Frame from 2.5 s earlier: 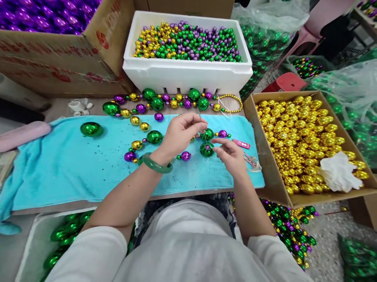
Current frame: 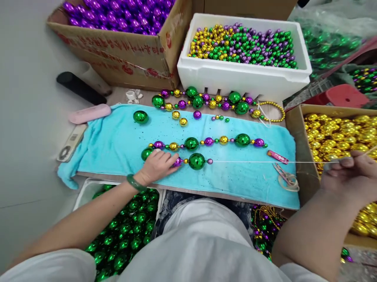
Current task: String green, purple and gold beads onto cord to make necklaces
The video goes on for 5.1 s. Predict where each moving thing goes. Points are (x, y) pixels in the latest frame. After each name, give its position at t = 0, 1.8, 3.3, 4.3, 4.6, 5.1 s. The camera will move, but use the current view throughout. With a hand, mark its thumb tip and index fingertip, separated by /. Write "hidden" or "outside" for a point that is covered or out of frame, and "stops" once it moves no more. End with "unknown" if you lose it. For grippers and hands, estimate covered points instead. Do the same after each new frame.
long beading needle with cord: (368, 151) (347, 149) hidden (229, 159) (223, 151) (250, 137)
partly strung bead necklace: (191, 153) (207, 146) stops
medium gold bead: (183, 121) (184, 122) hidden (194, 127) (207, 132) (251, 145)
left hand: (179, 166)/(178, 158) (187, 122)/(187, 120) unknown
right hand: (355, 159)/(354, 154) (345, 152)/(358, 145) (289, 158)/(287, 154) (241, 170)/(236, 170) (239, 167)/(236, 168) (258, 155)/(257, 156)

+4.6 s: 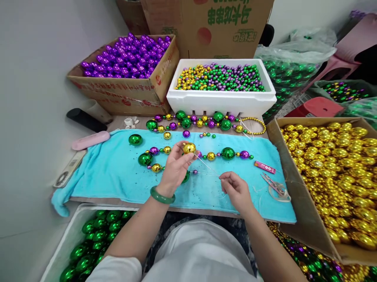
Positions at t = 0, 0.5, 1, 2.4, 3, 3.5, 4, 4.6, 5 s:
long beading needle with cord: (206, 165) (226, 150) (245, 143) (213, 154) (211, 154) (211, 154) (212, 152) (222, 152) (214, 152)
medium gold bead: (189, 149) (231, 158) (249, 156) (222, 164) (222, 164) (222, 165) (222, 164) (228, 160) (223, 161)
small green bead: (204, 134) (204, 134) hidden (198, 136) (194, 134) (193, 135) (213, 156) (224, 153) (218, 154)
left hand: (192, 153)/(187, 144) (200, 146)/(202, 137) (206, 135)/(208, 133) (196, 135)/(196, 130) (192, 133)/(193, 131) (191, 134)/(193, 131) (210, 149)/(208, 141) (190, 137)/(192, 131) (191, 129)/(194, 128)
right hand: (221, 180)/(220, 181) (234, 165)/(235, 167) (251, 163)/(252, 165) (228, 169)/(227, 172) (227, 169)/(227, 172) (227, 169)/(227, 173) (226, 168)/(227, 172) (232, 166)/(232, 169) (229, 167)/(228, 171)

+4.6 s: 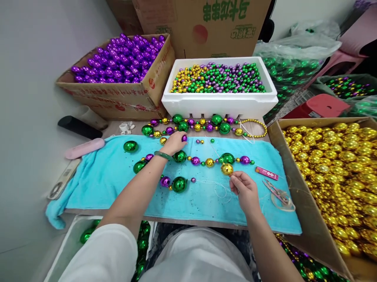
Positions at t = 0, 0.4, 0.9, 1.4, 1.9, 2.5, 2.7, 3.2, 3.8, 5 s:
long beading needle with cord: (221, 160) (212, 160) (208, 163) (210, 162) (213, 162) (212, 163) (212, 163) (212, 162) (213, 163) (232, 146)
medium gold bead: (227, 168) (222, 171) (218, 175) (219, 173) (223, 173) (222, 174) (223, 174) (222, 173) (223, 173) (241, 166)
medium purple bead: (184, 138) (189, 139) (188, 139) (197, 146) (201, 147) (200, 148) (200, 148) (199, 148) (201, 150) (233, 150)
left hand: (187, 143)/(189, 135) (186, 137)/(189, 135) (185, 136)/(186, 136) (197, 146)/(194, 138) (203, 150)/(198, 140) (203, 150)/(197, 141) (203, 151)/(198, 141) (201, 150)/(195, 141) (205, 154)/(200, 144) (202, 144)/(205, 142)
right hand: (231, 176)/(231, 178) (228, 177)/(227, 180) (224, 181)/(224, 184) (225, 180)/(225, 183) (229, 180)/(228, 181) (228, 180)/(228, 182) (228, 179)/(228, 181) (228, 179)/(228, 181) (228, 179)/(228, 181) (244, 173)/(244, 176)

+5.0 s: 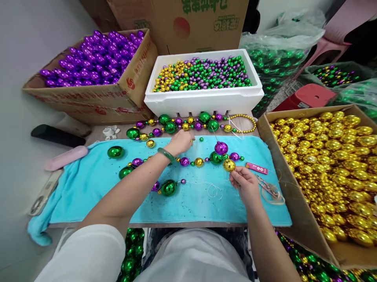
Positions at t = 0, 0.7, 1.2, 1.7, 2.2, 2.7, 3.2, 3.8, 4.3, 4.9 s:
long beading needle with cord: (219, 144) (207, 154) (203, 155) (201, 158) (187, 153) (196, 163) (218, 155) (366, 157) (246, 175) (214, 176)
medium gold bead: (229, 164) (219, 170) (215, 171) (214, 172) (199, 194) (178, 209) (181, 201) (183, 181) stops
medium purple bead: (221, 148) (208, 154) (203, 155) (201, 156) (196, 180) (196, 193) (194, 191) (197, 179) stops
large green bead: (115, 152) (115, 152) (115, 152) (115, 152) (115, 152) (115, 152) (115, 152) (115, 152) (115, 152) (133, 148)
small gold bead: hidden (191, 136) (187, 136) (194, 147) (194, 154) (206, 180) stops
left hand: (191, 143)/(194, 141) (192, 136)/(195, 132) (185, 136)/(191, 132) (192, 147)/(195, 143) (192, 145)/(196, 146) (191, 145)/(197, 146) (206, 186)/(212, 168) (176, 182)/(178, 183) (138, 151)/(136, 147) (126, 145)/(127, 144)
right hand: (232, 172)/(233, 174) (224, 176)/(225, 178) (221, 177)/(222, 179) (218, 176)/(220, 174) (214, 182)/(215, 179) (199, 176)/(200, 173) (215, 174)/(216, 174) (321, 173)/(323, 176) (244, 174)/(248, 170) (222, 178)/(221, 174)

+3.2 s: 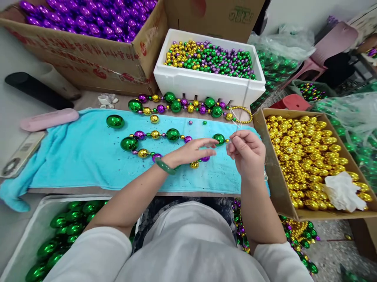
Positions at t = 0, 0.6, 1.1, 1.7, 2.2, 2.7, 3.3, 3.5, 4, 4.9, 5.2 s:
long beading needle with cord: (239, 122) (343, 123) (250, 147) (222, 148) (202, 149) (199, 147) (201, 149) (203, 148) (206, 147) (223, 126) (224, 129)
medium gold bead: (195, 164) (188, 154) stops
large green bead: (115, 121) (115, 121) (115, 121) (142, 115) (167, 127) (169, 129) (183, 135) (186, 134) (192, 133) (231, 144) (231, 145)
left hand: (216, 154)/(220, 142) (180, 156)/(181, 158) (144, 122)/(141, 118) (138, 110)/(139, 110) (159, 117)/(171, 123) (163, 121)/(172, 125) (189, 142)/(182, 128) (195, 144)/(185, 126) (201, 142)/(191, 125) (191, 121)/(192, 118) (193, 121)/(195, 119)
right hand: (234, 137)/(233, 139) (312, 138)/(314, 138) (249, 146)/(252, 144) (229, 150)/(227, 149) (217, 160)/(214, 161) (216, 160)/(213, 162) (217, 159)/(214, 161) (218, 158)/(216, 159) (219, 157)/(217, 158) (235, 150)/(235, 154) (236, 151)/(235, 155)

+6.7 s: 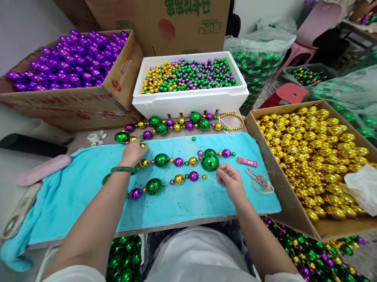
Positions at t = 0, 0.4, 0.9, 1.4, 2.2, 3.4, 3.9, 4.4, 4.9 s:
long beading needle with cord: (197, 151) (186, 159) (184, 159) (187, 161) (203, 161) (196, 148) (193, 150) (201, 155) (224, 145)
medium gold bead: (143, 145) (164, 147) (162, 149) (170, 153) (196, 156) (201, 153) (198, 155) (204, 159) (219, 174)
large green bead: (210, 162) (203, 168) (202, 168) (202, 168) (211, 167) (216, 166) (214, 169) (216, 172) (217, 182)
small purple bead: (200, 154) (192, 161) (191, 162) (192, 162) (202, 161) (207, 158) (205, 160) (209, 163) hidden
small green bead: (193, 139) (193, 139) (193, 139) (193, 139) (193, 139) (188, 137) (184, 140) (198, 150) (221, 166)
left hand: (151, 148)/(147, 143) (163, 146)/(168, 139) (159, 150)/(163, 142) (175, 160)/(173, 146) (198, 163)/(202, 143) (188, 139)/(188, 135) (185, 143)/(184, 139) (198, 146)/(197, 147) (233, 146)/(232, 151)
right hand: (217, 169)/(217, 172) (212, 174)/(213, 177) (211, 174)/(212, 177) (211, 174)/(212, 177) (217, 172)/(217, 174) (224, 172)/(224, 174) (222, 175)/(222, 176) (221, 178)/(223, 174) (228, 171)/(226, 166)

